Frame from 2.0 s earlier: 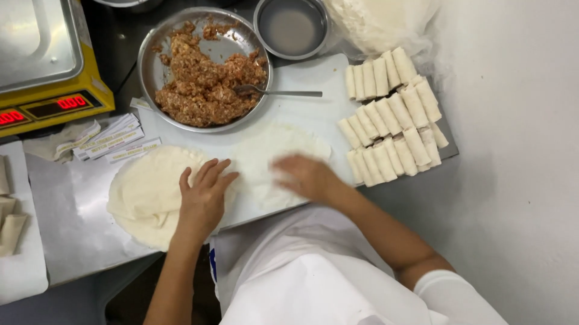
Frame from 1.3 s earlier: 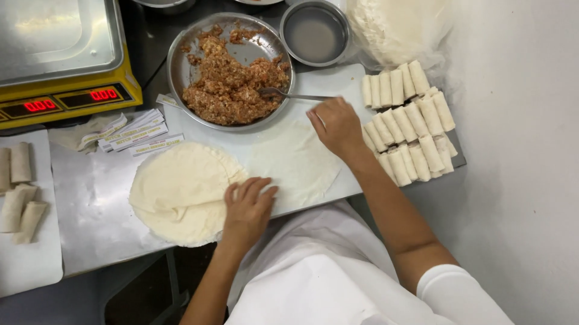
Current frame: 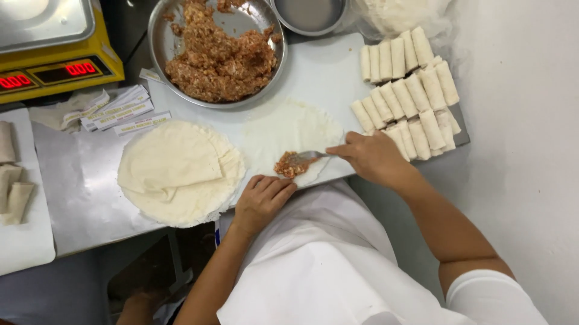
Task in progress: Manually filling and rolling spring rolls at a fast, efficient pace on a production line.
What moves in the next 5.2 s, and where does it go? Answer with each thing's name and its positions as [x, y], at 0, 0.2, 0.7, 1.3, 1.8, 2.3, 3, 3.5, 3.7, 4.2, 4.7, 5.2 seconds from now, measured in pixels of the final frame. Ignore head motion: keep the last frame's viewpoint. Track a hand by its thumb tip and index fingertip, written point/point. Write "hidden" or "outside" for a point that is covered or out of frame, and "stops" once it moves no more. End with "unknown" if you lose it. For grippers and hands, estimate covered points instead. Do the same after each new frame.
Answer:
metal fork: [321, 154] [318, 146] [283, 70] [293, 73] stops
thin spring roll wrapper: [289, 144] [288, 143] [289, 139] [285, 140] [284, 145] [298, 135] [287, 151] [286, 156] [286, 156] [283, 147] [284, 144] [283, 142]
left hand: [292, 191]/[294, 187] [292, 191]/[294, 187] [278, 149]/[279, 141] [280, 156]/[279, 149] [262, 169]/[264, 159] [286, 160]/[294, 147] [284, 183]/[287, 174] [282, 188]/[286, 176] [282, 186]/[287, 175] [280, 163]/[279, 155] [282, 156]/[282, 151] [278, 155]/[279, 145]
right hand: [342, 152]/[329, 153] [338, 149]/[323, 148] [286, 83]/[279, 74] [293, 151]/[290, 146] [304, 155]/[294, 139] [316, 149]/[310, 143] [294, 186]/[287, 168] [278, 138]/[279, 103] [290, 151]/[293, 119] [292, 163]/[290, 156] [287, 160]/[284, 145] [286, 153]/[284, 142]

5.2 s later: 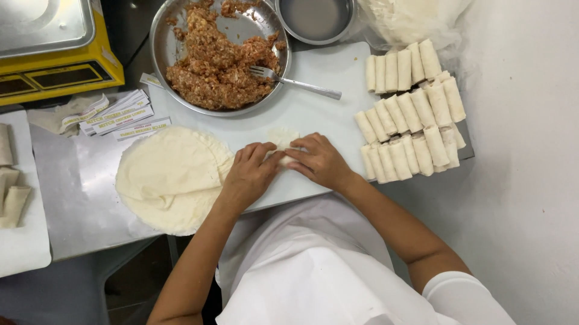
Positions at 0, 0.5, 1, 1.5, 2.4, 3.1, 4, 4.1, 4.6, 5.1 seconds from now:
metal fork: [297, 84] [297, 84] [297, 84] [297, 84] [297, 84] [297, 84] [297, 84] [297, 84] [296, 66] [331, 162]
thin spring roll wrapper: [284, 152] [283, 145] [288, 125] [376, 178] hidden hidden hidden hidden hidden hidden
thin spring roll wrapper: [169, 166] [169, 166] [169, 166] [169, 166] [274, 183] [278, 150] [286, 153] stops
left hand: [279, 165]/[281, 155] [274, 141]/[273, 142] [279, 137]/[279, 114] [321, 188]/[327, 165] [223, 183]/[241, 177] [272, 183]/[281, 178] [279, 199]/[283, 188] [285, 198]/[289, 186] [294, 198]/[298, 191] [297, 190]/[298, 169]
right hand: [287, 164]/[285, 153] [291, 141]/[290, 136] [288, 133]/[289, 107] [369, 189]/[379, 174] [291, 170]/[293, 154] [328, 150]/[321, 150] [296, 116]/[307, 101] [303, 102]/[311, 98] [300, 67]/[289, 64] [338, 155]/[332, 158]

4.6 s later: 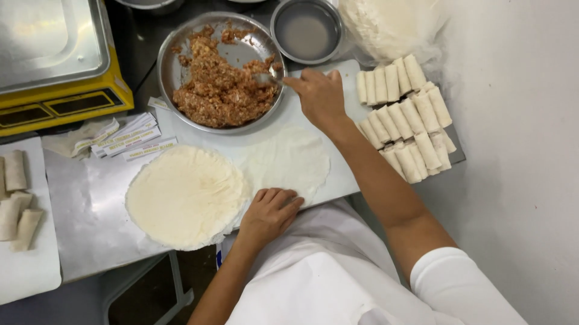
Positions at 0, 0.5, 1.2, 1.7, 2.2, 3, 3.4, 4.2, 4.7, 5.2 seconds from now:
metal fork: [294, 83] [332, 170] [290, 96] stops
thin spring roll wrapper: [286, 164] [285, 161] [288, 169] [288, 170] [296, 161] [283, 173] [284, 178] [283, 172] stops
left hand: [299, 206]/[302, 200] [301, 199]/[301, 178] [289, 192]/[288, 185] [273, 190]/[274, 186] [287, 188]/[293, 176] [287, 206]/[291, 197] [285, 211]/[289, 200] [278, 199]/[279, 189] [281, 183]/[284, 175] [275, 184]/[279, 173]
right hand: [298, 83]/[288, 81] [338, 163]/[332, 167] [293, 190]/[284, 174] [307, 179]/[302, 173] [318, 172]/[316, 169] [292, 204]/[279, 171] [273, 166]/[270, 133] [293, 193]/[289, 186] [287, 187]/[283, 169] [291, 179]/[290, 173]

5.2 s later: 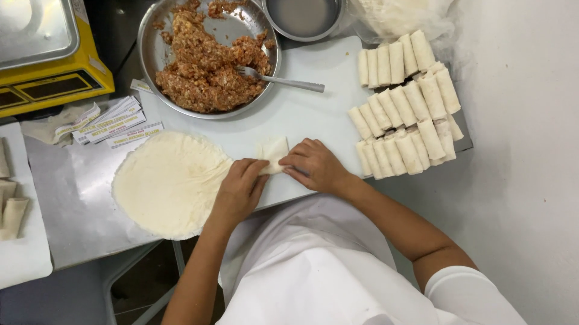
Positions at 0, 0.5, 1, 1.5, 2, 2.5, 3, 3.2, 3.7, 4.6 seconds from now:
thin spring roll wrapper: [274, 159] [274, 146] [314, 181] [422, 151] stops
thin spring roll wrapper: [173, 185] [173, 185] [173, 185] [173, 185] [175, 185] [180, 183] [177, 181] [178, 181] [179, 182] [186, 174]
left hand: [266, 175]/[270, 164] [264, 153]/[266, 142] [302, 182]/[306, 162] [277, 181]/[280, 166] [214, 187]/[206, 176] [212, 184]/[210, 180] [201, 177]/[203, 173] [169, 172]/[170, 165] [209, 161]/[188, 149] [192, 174]/[171, 163]
right hand: [283, 170]/[281, 164] [281, 149]/[278, 137] [317, 189]/[317, 176] [417, 163]/[433, 153] [412, 173]/[426, 161] [252, 196]/[246, 169] [235, 179]/[232, 170] [240, 178]/[240, 175] [242, 180]/[243, 177] [211, 171]/[201, 136]

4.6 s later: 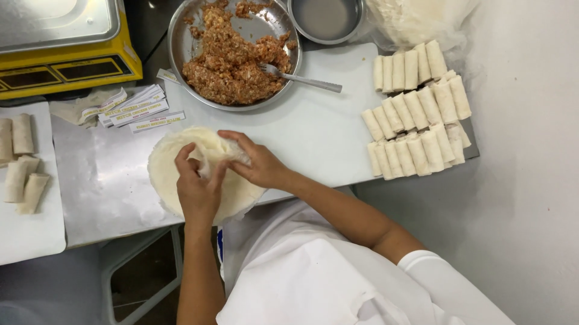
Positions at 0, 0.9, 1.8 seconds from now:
thin spring roll wrapper: [204, 162] [167, 182] [171, 185]
left hand: [211, 162]/[191, 151] [124, 207]/[123, 203] [148, 209]/[142, 215]
right hand: [229, 160]/[222, 126] [220, 149]/[228, 141] [197, 175]/[182, 152]

